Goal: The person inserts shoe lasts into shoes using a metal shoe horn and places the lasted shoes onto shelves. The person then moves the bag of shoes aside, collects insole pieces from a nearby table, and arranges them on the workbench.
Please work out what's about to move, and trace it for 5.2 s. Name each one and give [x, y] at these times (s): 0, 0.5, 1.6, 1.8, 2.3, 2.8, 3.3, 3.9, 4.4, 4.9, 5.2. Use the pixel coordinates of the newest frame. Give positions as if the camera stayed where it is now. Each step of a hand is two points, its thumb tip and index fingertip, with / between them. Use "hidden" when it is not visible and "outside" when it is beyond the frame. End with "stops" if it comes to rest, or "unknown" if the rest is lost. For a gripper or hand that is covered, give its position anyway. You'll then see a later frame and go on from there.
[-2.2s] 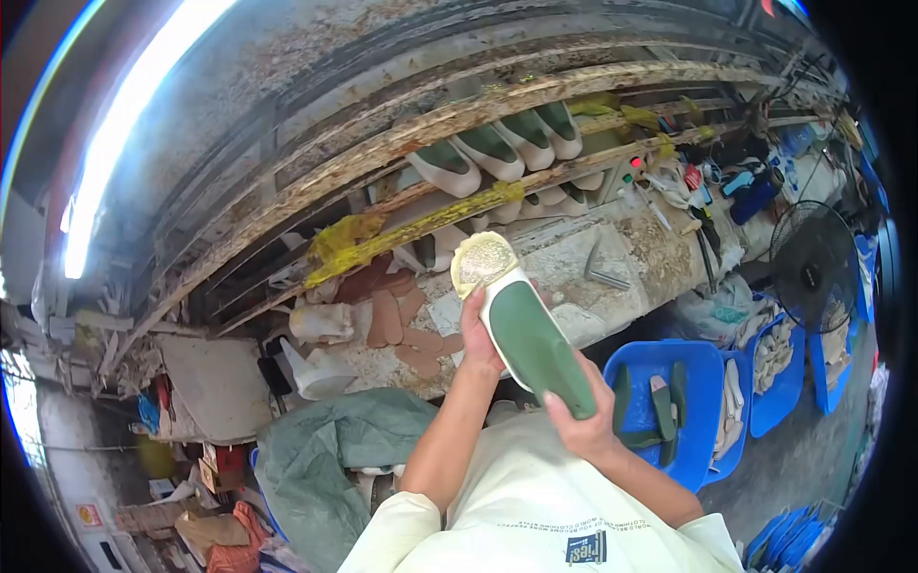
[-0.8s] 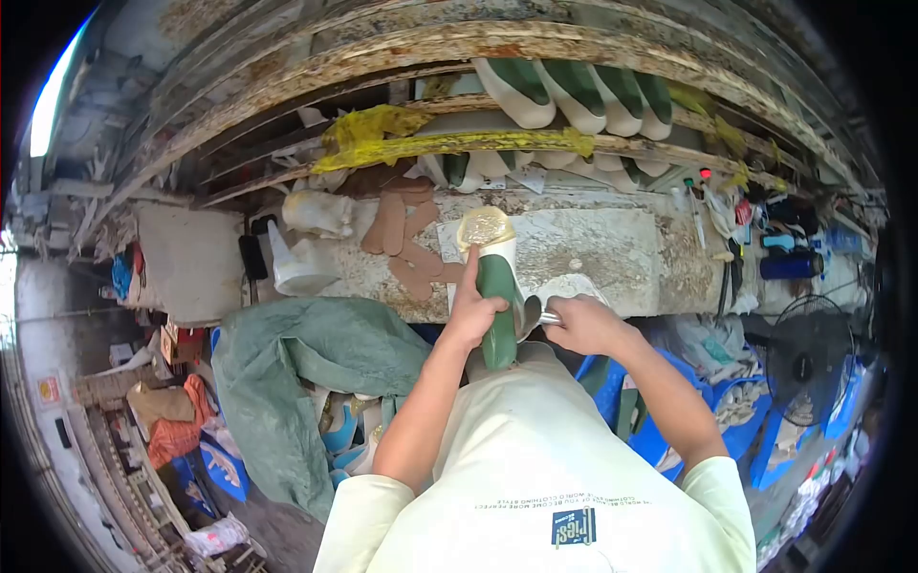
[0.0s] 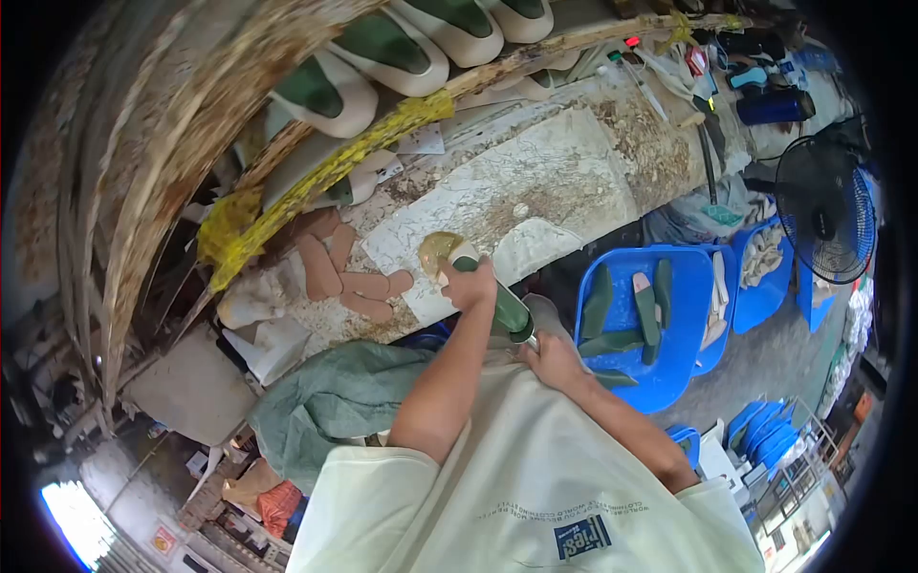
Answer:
white shoe with gold toe: [466, 272] [453, 265] [477, 289] [485, 308] [495, 399] [526, 470] [528, 566] [523, 569] [532, 547] [558, 380] [552, 390]
green shoe last: [499, 301] [483, 290] [488, 310] [485, 322] [499, 355] [528, 424] [533, 514] [528, 511] [543, 496] hidden hidden
metal shoe horn: [529, 340] [523, 342] [552, 256] [595, 139] [625, 154] stops
left hand: [483, 259]/[434, 256] [476, 263]/[425, 258] [494, 290]/[450, 263] [489, 299]/[446, 266] [490, 412]/[457, 368] [492, 475]/[487, 443] [555, 548]/[560, 494] [542, 552]/[546, 475] [565, 521]/[566, 485] [412, 387]/[413, 359] [524, 465]/[500, 404]
right hand: [523, 350]/[535, 345] [519, 357]/[524, 342] [582, 279]/[570, 271] [602, 220]/[588, 187] [505, 390]/[505, 356] [555, 486]/[497, 406] [522, 532]/[508, 489] [521, 547]/[513, 495] [530, 512]/[527, 486] [634, 282]/[604, 325] [639, 279]/[610, 305]

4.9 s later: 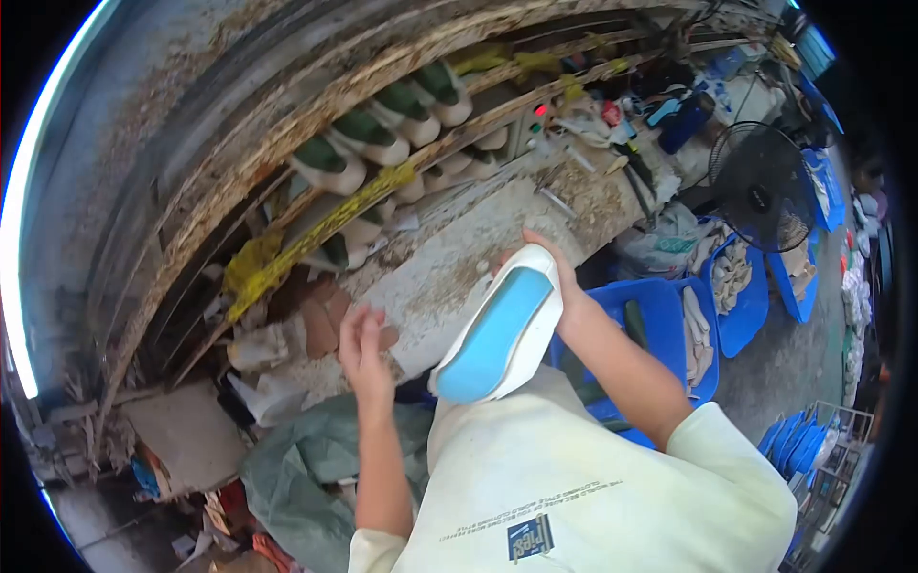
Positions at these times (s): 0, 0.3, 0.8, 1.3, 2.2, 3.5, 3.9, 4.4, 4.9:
white shoe with gold toe: [498, 329] [479, 322] [435, 355] [447, 309] [373, 107] stops
white shoe with gold toe: hidden hidden hidden hidden [376, 502] [471, 352] [505, 374] [519, 412] [492, 303]
left hand: [377, 326]/[379, 311] [478, 400]/[451, 352] [358, 364]/[393, 325] [348, 345]/[375, 304] [364, 508]/[377, 511] [470, 368]/[465, 349] [512, 393]/[493, 379] [524, 426]/[502, 409] [465, 284]/[479, 274]
right hand: [529, 233]/[510, 261] [535, 234]/[511, 247] [486, 389]/[460, 376] [513, 337]/[471, 328] [405, 273]/[399, 249] [504, 349]/[490, 357] [608, 358]/[600, 368] [645, 346]/[636, 350] [647, 387]/[624, 367]

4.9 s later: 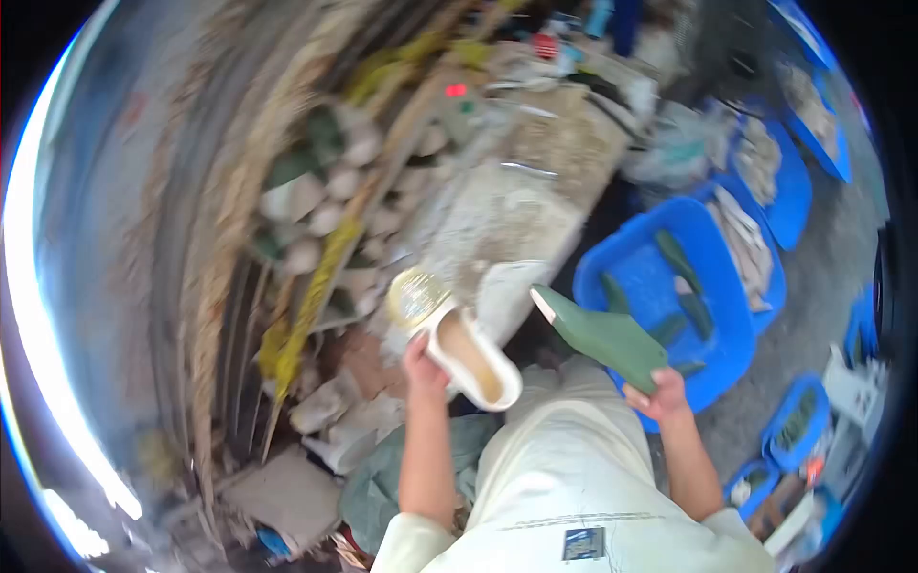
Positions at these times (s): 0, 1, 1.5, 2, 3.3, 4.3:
metal shoe horn: [525, 168] [525, 168] [525, 168] [464, 361] [499, 369] [504, 187]
white shoe with gold toe: [456, 341] [460, 332] [449, 368] [415, 338] [459, 330] [440, 366]
green shoe last with pink tip: [605, 338] [450, 364] [454, 403] [434, 377] [459, 337] hidden
left hand: [419, 337]/[436, 315] [439, 341]/[455, 331] [421, 387]/[401, 374] [405, 378]/[371, 356] [453, 320]/[412, 328] [370, 402]/[375, 388]
right hand: [653, 379]/[622, 360] [482, 384]/[463, 361] [507, 186]/[508, 174] [456, 367]/[463, 354] [513, 379]/[505, 377] [389, 379]/[393, 370]

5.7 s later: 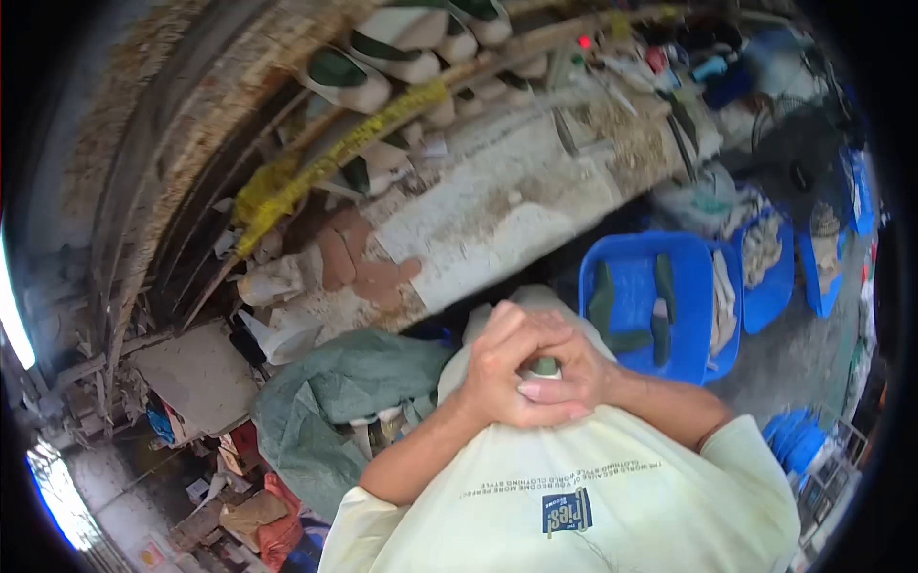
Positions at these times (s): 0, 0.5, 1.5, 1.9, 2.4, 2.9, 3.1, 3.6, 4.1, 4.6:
white shoe with gold toe: [539, 380] [492, 275] [299, 136] stops
green shoe last with pink tip: [545, 367] [508, 263] [287, 126] stops
white shoe with gold toe: hidden hidden [350, 500] [292, 411] [575, 303] [609, 338] [611, 324] [597, 270] [533, 204] [437, 217]
green shoe last: [664, 281] [664, 281] [664, 281] [664, 281] [664, 281] [664, 281] [666, 283] [672, 300] [585, 317] [489, 277]
left hand: [575, 405]/[565, 338] [259, 498]/[260, 476] [347, 499]/[349, 498] [284, 431]/[283, 413] [561, 283]/[557, 259] [607, 308]/[604, 325] [600, 297]/[611, 315] [577, 248]/[595, 246] [495, 188]/[548, 180] [418, 210]/[477, 209]
right hand: [528, 394]/[525, 372] [508, 300]/[500, 260] [382, 342]/[375, 337] [361, 448]/[331, 399] [601, 335]/[578, 334] [664, 333]/[673, 329] [670, 305]/[679, 303] [682, 310]/[680, 307] [639, 381]/[631, 327] [498, 328]/[519, 260]

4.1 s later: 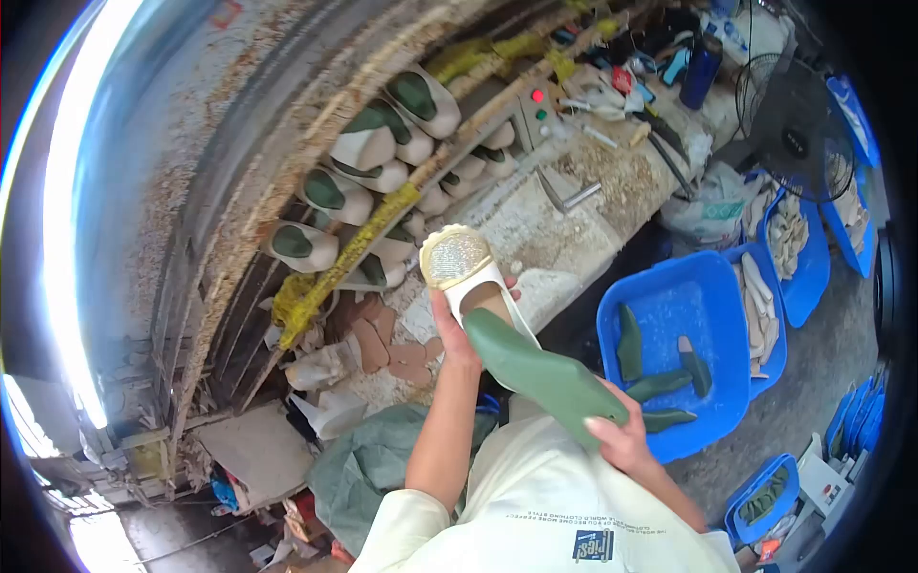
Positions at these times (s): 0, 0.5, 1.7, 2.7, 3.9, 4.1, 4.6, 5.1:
metal shoe horn: [569, 196] [569, 196] [508, 345] [523, 350] [575, 187] stops
white shoe with gold toe: [473, 291] [409, 314] [446, 313] [466, 296] [463, 331] [486, 353] [471, 445] [399, 429]
green shoe last: [545, 378] [463, 353] [474, 353] [492, 317] hidden hidden [495, 423] [450, 372]
left hand: [433, 289]/[488, 263] [384, 315]/[434, 302] [456, 356]/[421, 324] [479, 287]/[440, 304] [419, 340]/[429, 339] [462, 391]/[456, 361] [490, 488]/[479, 394] [332, 440]/[320, 383]
right hand: [587, 434]/[583, 383] [447, 402]/[457, 347] [489, 355]/[500, 346] [500, 343]/[517, 337] [465, 303]/[463, 300] [480, 348]/[463, 318] [464, 469]/[450, 417] [442, 396]/[414, 383]

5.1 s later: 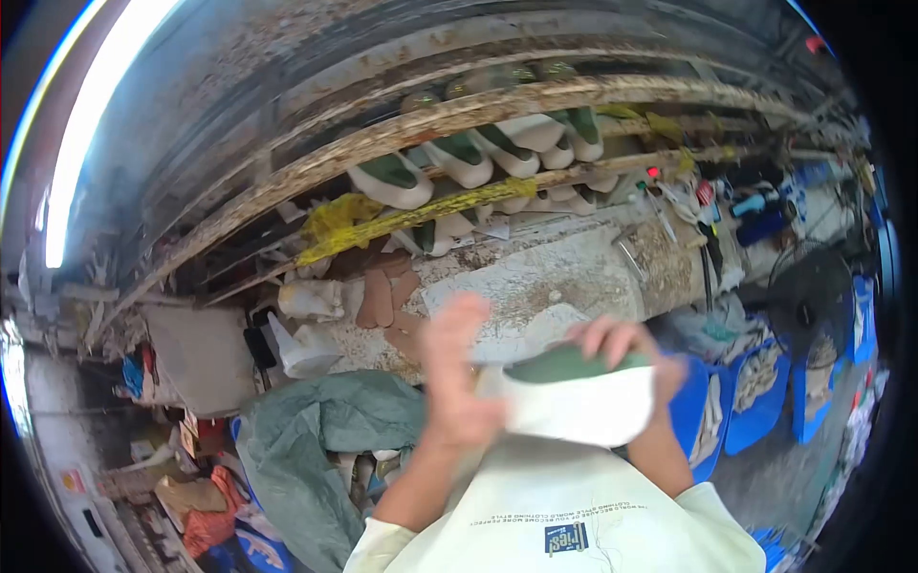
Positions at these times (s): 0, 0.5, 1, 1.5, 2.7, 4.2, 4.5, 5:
metal shoe horn: [630, 254] [630, 254] [630, 254] [630, 254] [630, 254] [630, 254] [609, 247] [539, 354]
white shoe with gold toe: [571, 401] [445, 147] [419, 159] stops
green shoe last: [571, 364] [458, 110] hidden hidden hidden hidden hidden [437, 142]
white shoe with gold toe: hidden hidden [342, 481] [403, 422] [596, 393] [520, 360] [487, 331] [501, 294]
green shoe last with pink tip: hidden hidden hidden hidden [641, 429] [497, 392] [488, 369] [506, 332]
left hand: [497, 398]/[476, 327] [316, 501]/[317, 496] [325, 489]/[325, 486] [340, 417]/[346, 408] [593, 366]/[590, 371] [491, 369]/[494, 344] [488, 366]/[458, 323] [502, 324]/[479, 291]
right hand: [655, 376]/[592, 361] [452, 176]/[447, 169] [454, 346]/[453, 335] [468, 409]/[458, 379] [665, 430]/[656, 439] [593, 278]/[594, 273] [605, 251]/[609, 245] [548, 360]/[552, 343]

